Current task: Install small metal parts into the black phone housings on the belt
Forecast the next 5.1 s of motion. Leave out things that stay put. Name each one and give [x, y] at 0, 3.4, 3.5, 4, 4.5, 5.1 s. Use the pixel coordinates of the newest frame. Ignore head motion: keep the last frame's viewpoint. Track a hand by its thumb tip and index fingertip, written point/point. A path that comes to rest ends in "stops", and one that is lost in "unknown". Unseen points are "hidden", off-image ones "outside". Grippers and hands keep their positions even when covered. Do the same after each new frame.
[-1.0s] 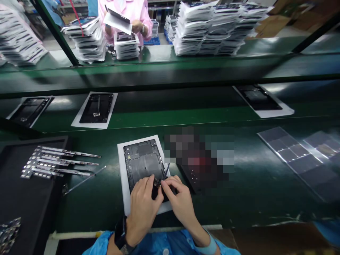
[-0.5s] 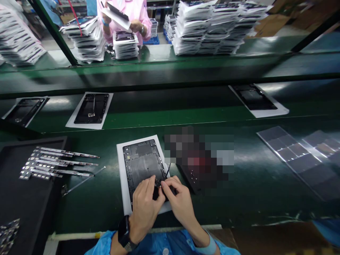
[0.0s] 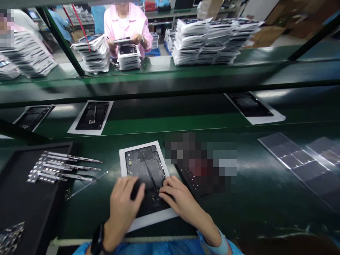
black device housing: [147, 178] [128, 115] stops
black device housing: [249, 104] [141, 183] [123, 181] [140, 179] stops
white protective sheet: [148, 185] [126, 117] stops
white protective sheet: [254, 109] [167, 203] [158, 206] [142, 197] [145, 189] [145, 189]
flex cable with small circuit board: [150, 177] [128, 115] stops
flex cable with small circuit board: [87, 186] [98, 198] [81, 202] hidden hidden [149, 190]
left hand: [141, 181]/[140, 175] [76, 204]/[75, 201] [77, 203]/[78, 200] unknown
right hand: [158, 192]/[158, 197] [160, 195]/[157, 183] [150, 195]/[146, 178] [158, 194]/[155, 188] [190, 163]/[185, 162] [185, 159]/[186, 163]

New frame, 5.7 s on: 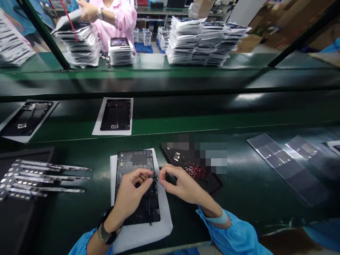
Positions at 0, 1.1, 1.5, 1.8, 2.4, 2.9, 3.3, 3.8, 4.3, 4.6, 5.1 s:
flex cable with small circuit board: [150, 197] [150, 200] [149, 200] [147, 202] [146, 201] [149, 201] [153, 202] [153, 202] [110, 172] [139, 179] [151, 181]
small metal part: hidden hidden hidden hidden [175, 159] [154, 176] [153, 176] [152, 177] hidden hidden hidden
left hand: [152, 179]/[153, 175] [153, 180]/[154, 178] [153, 181]/[153, 177] [152, 180]/[151, 176] [150, 179]/[149, 173] [152, 178]/[153, 174] [154, 177]/[152, 176] [154, 179]/[152, 178] [98, 170]/[96, 167] [139, 188]/[132, 183] [150, 190]/[147, 185]
right hand: [161, 180]/[162, 183] [161, 182]/[161, 184] [158, 181]/[158, 184] [176, 162]/[172, 157] [174, 159]/[172, 151] [154, 173]/[156, 176] [154, 173]/[155, 175] [151, 173]/[154, 176] [166, 167]/[167, 174] [153, 188]/[159, 194] [149, 196]/[149, 202]

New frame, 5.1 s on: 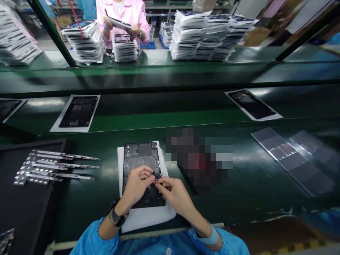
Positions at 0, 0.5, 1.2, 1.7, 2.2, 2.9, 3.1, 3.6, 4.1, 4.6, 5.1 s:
flex cable with small circuit board: [157, 170] [161, 173] [165, 171] [164, 175] [164, 175] [161, 174] [161, 174] [162, 172] [163, 167] [160, 168] [159, 168]
left hand: [157, 178]/[153, 173] [159, 182]/[153, 177] [158, 183]/[153, 180] [159, 184]/[153, 182] [159, 185]/[152, 183] [158, 186]/[153, 185] [158, 186]/[153, 186] [158, 186]/[152, 185] [157, 183]/[151, 182] stops
right hand: [156, 184]/[155, 189] [155, 186]/[160, 192] [156, 187]/[160, 192] [156, 187]/[160, 192] [158, 187]/[161, 192] [158, 188]/[162, 192] [158, 188]/[162, 193] [157, 188]/[161, 194] [158, 184]/[160, 187] stops

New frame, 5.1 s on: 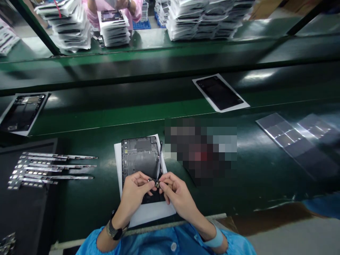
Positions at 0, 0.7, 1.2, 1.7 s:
flex cable with small circuit board: [159, 164] [160, 164] [159, 165] [144, 166]
left hand: [157, 181]/[151, 181] [159, 183]/[151, 183] [160, 182]/[151, 183] [128, 156]/[129, 155]
right hand: [159, 180]/[160, 183] [158, 181]/[160, 185] [158, 179]/[158, 175] [174, 168]/[173, 176]

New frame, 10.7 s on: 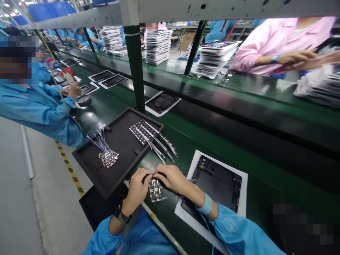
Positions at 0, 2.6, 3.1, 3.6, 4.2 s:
flex cable with small circuit board: hidden hidden hidden [145, 193] [137, 200]

